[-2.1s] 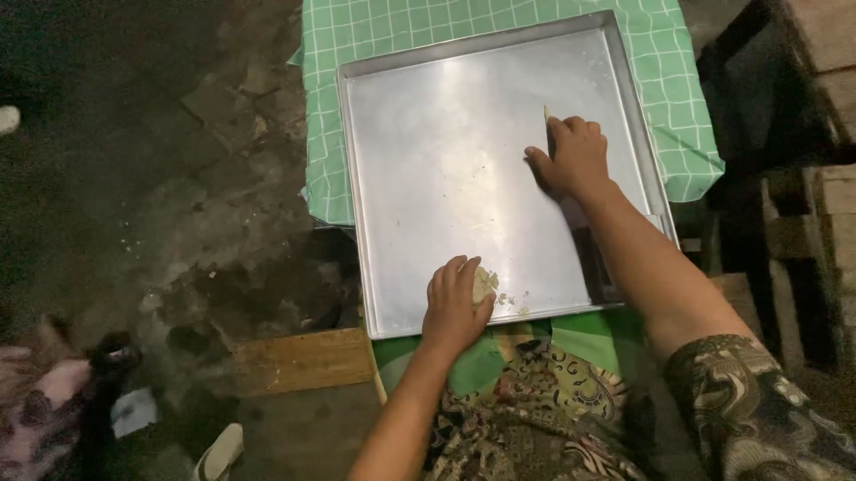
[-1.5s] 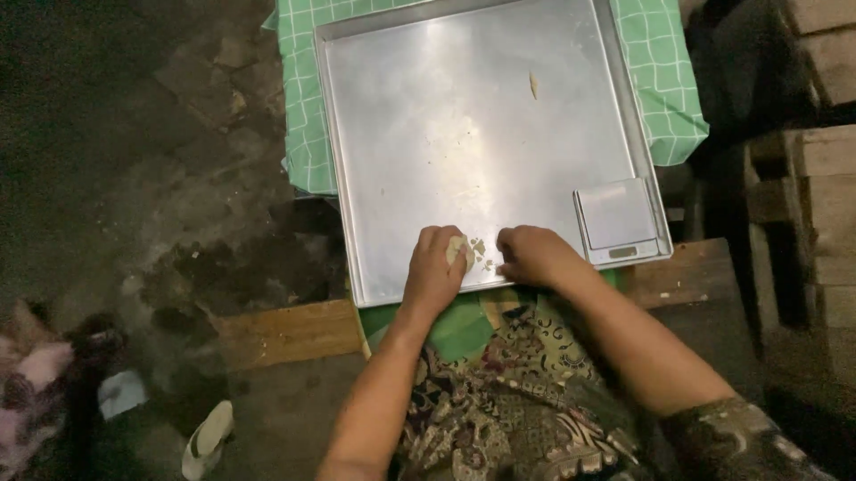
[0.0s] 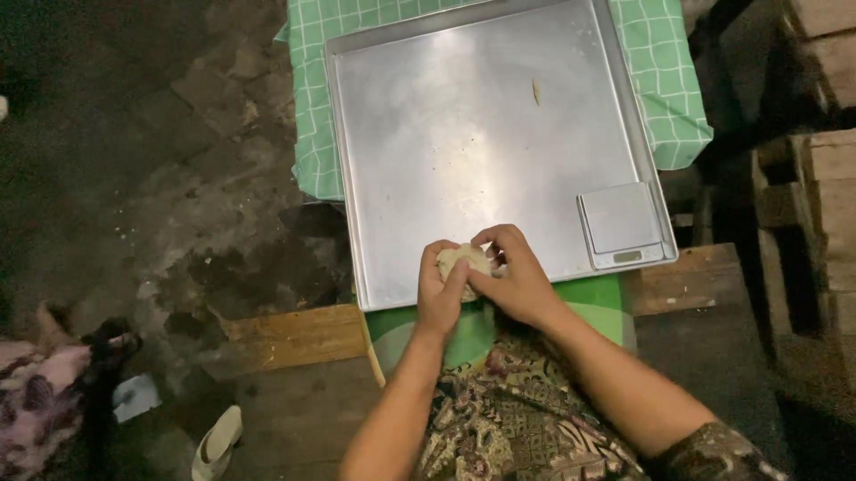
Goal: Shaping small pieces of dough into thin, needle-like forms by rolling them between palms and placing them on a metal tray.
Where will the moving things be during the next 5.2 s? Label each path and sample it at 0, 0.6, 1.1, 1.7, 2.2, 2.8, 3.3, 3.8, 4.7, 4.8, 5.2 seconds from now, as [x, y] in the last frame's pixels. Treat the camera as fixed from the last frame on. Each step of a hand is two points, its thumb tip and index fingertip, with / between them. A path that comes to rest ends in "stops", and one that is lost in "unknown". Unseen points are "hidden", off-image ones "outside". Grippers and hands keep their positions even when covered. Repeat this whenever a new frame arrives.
large lump of dough: [463, 263] [472, 262] [470, 260] [468, 258] [459, 258] [457, 254] [481, 274] [464, 242] [492, 267] [493, 264] [482, 263]
left hand: [462, 260]/[458, 249] [458, 259]/[460, 246] [539, 326]/[494, 230] [457, 251]/[483, 238] [426, 246]/[451, 231] [403, 223]/[441, 238] [441, 226]/[466, 254] [425, 221]/[455, 230] [490, 326]/[488, 287] [507, 327]/[486, 273] [436, 229]/[460, 256]
right hand: [468, 273]/[475, 245] [480, 263]/[478, 243] [501, 247]/[470, 254] [473, 279]/[481, 194] [483, 228]/[470, 263] [464, 280]/[472, 251] [541, 277]/[508, 183] [508, 229]/[473, 213] [507, 218]/[465, 229] [516, 220]/[482, 232] [530, 229]/[492, 247]

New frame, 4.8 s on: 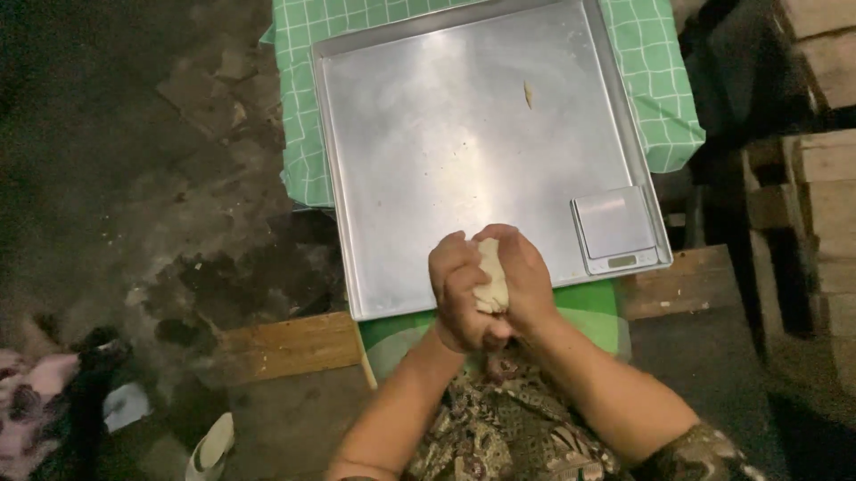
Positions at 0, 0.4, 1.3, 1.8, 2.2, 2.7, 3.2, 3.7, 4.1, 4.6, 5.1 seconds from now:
large lump of dough: [491, 277] [480, 275] [475, 261] [470, 259] [466, 257] [449, 253] stops
small dough piece: hidden hidden hidden [533, 238] [614, 227] [560, 254] [532, 279] [617, 222] stops
left hand: [506, 344]/[484, 286] [433, 241]/[457, 268] [466, 275]/[467, 221] [475, 258]/[475, 240] [478, 262]/[465, 225] [523, 277]/[519, 254] [503, 276]/[502, 274] [456, 282]/[456, 277] [440, 275]/[440, 266] [454, 257]/[456, 247] [465, 264]/[465, 258]
right hand: [514, 232]/[480, 243] [529, 241]/[490, 258] [468, 271]/[471, 248] [532, 240]/[536, 222] [621, 230]/[624, 215] [556, 263]/[556, 244] [532, 280]/[527, 276] [623, 228]/[624, 220] [499, 270]/[500, 262] [471, 265]/[471, 258] [476, 267]/[478, 258]

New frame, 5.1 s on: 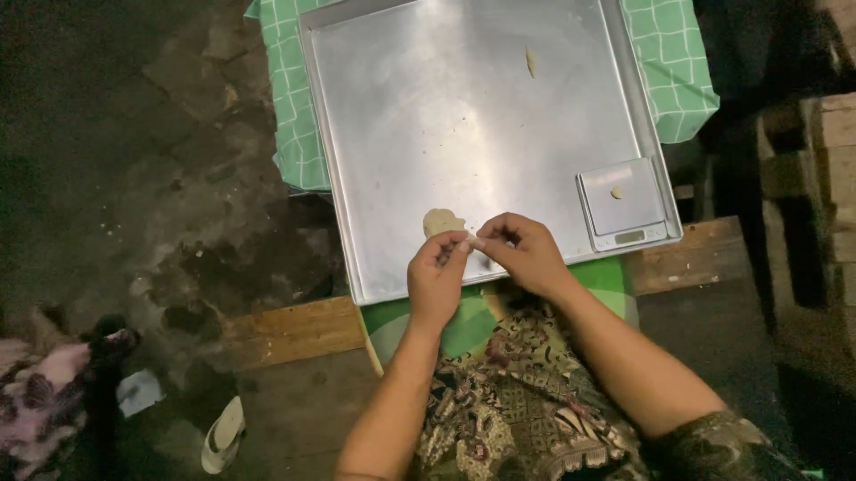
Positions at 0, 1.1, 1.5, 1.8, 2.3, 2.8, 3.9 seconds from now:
small dough piece: hidden hidden hidden hidden [513, 248] hidden [641, 177]
left hand: [463, 243]/[464, 237] [492, 266]/[492, 264] [450, 253]/[449, 250] [440, 265]/[440, 261] [512, 255]/[500, 232] [619, 197]/[620, 194] [577, 251]/[576, 235]
right hand: [475, 246]/[477, 237] [504, 267]/[506, 269] [469, 235]/[466, 232] [593, 207]/[593, 193] [623, 192]/[628, 183] [683, 214]/[687, 202] [587, 256]/[587, 250]

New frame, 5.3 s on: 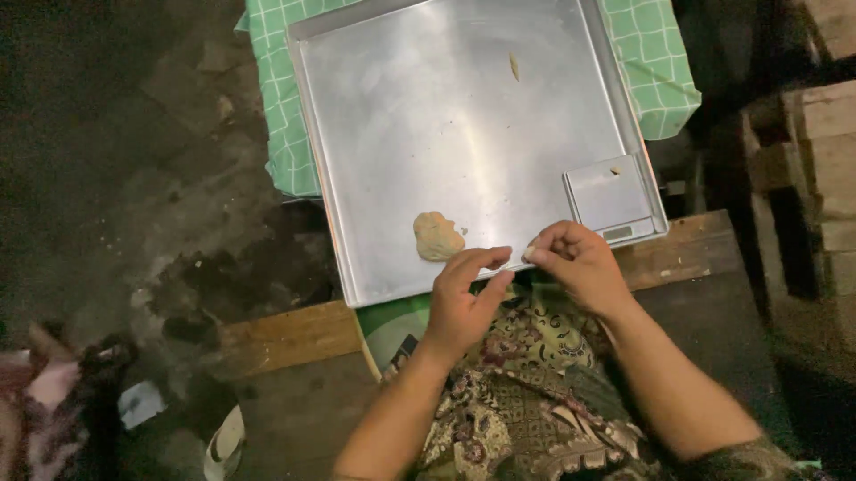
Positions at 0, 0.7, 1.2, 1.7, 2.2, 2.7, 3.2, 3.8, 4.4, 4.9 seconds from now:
small dough piece: [528, 253] [490, 288] hidden hidden hidden hidden [472, 215] [450, 208] [464, 141] [464, 141]
left hand: [513, 273]/[511, 253] [473, 285]/[462, 238] [444, 284]/[456, 201] [473, 430]/[404, 313] [452, 381]/[395, 284] [405, 265]/[446, 186] [395, 213]/[470, 161] [395, 238]/[433, 165] [384, 228]/[414, 177] [406, 220]/[450, 190]
right hand: [532, 254]/[536, 243] [497, 292]/[497, 276] [450, 302]/[468, 208] [506, 313]/[527, 193] [497, 253]/[522, 135] [467, 216]/[508, 113] [544, 138]/[522, 66] [467, 228]/[468, 213] [569, 132]/[581, 117] [612, 171]/[622, 168]

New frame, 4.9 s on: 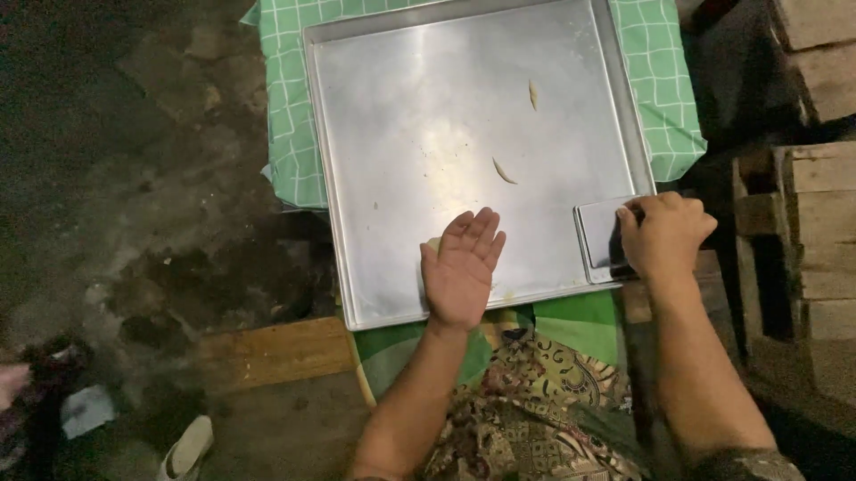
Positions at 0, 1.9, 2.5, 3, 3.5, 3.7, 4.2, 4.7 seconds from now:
small dough piece: hidden hidden [497, 273] [493, 265] [490, 256] [488, 252] [486, 262] [483, 272]
left hand: [423, 245]/[470, 217] [385, 265]/[424, 212] [399, 239]/[477, 190] [404, 309]/[427, 210] [411, 283]/[446, 198] [392, 243]/[455, 190] [403, 261]/[456, 198] [400, 237]/[477, 194]
right hand: [623, 209]/[631, 207] [493, 299]/[521, 174] [646, 190]/[606, 102] [505, 269]/[524, 150] [536, 225]/[538, 150] [603, 199]/[579, 116] [487, 230]/[504, 143] [534, 214]/[507, 161]

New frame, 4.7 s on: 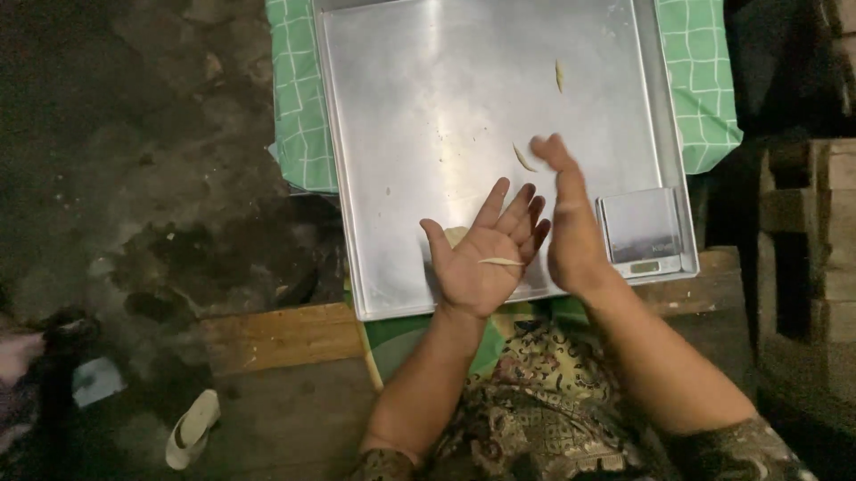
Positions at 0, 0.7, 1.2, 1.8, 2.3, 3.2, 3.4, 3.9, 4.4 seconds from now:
small dough piece: [522, 159] [522, 159] [522, 159] [522, 159] [522, 159] [516, 141] [512, 139] [508, 142] [537, 217]
small dough piece: [500, 262] [499, 253] [498, 247] [476, 277] [534, 146] [521, 151] [519, 150] [510, 153] [520, 229]
left hand: [418, 226]/[502, 183] [411, 277]/[471, 189] [419, 225]/[509, 176] [404, 255]/[479, 198] [432, 254]/[491, 224] [467, 260]/[516, 239] [467, 259]/[515, 239] [470, 257]/[513, 239] [516, 247]/[511, 231]
right hand: [570, 213]/[540, 151] [501, 269]/[525, 154] [653, 177]/[603, 124] [482, 282]/[485, 267] [536, 156]/[541, 159] [525, 164]/[529, 154] [524, 162]/[527, 153] [521, 162]/[521, 157] [521, 236]/[524, 219]

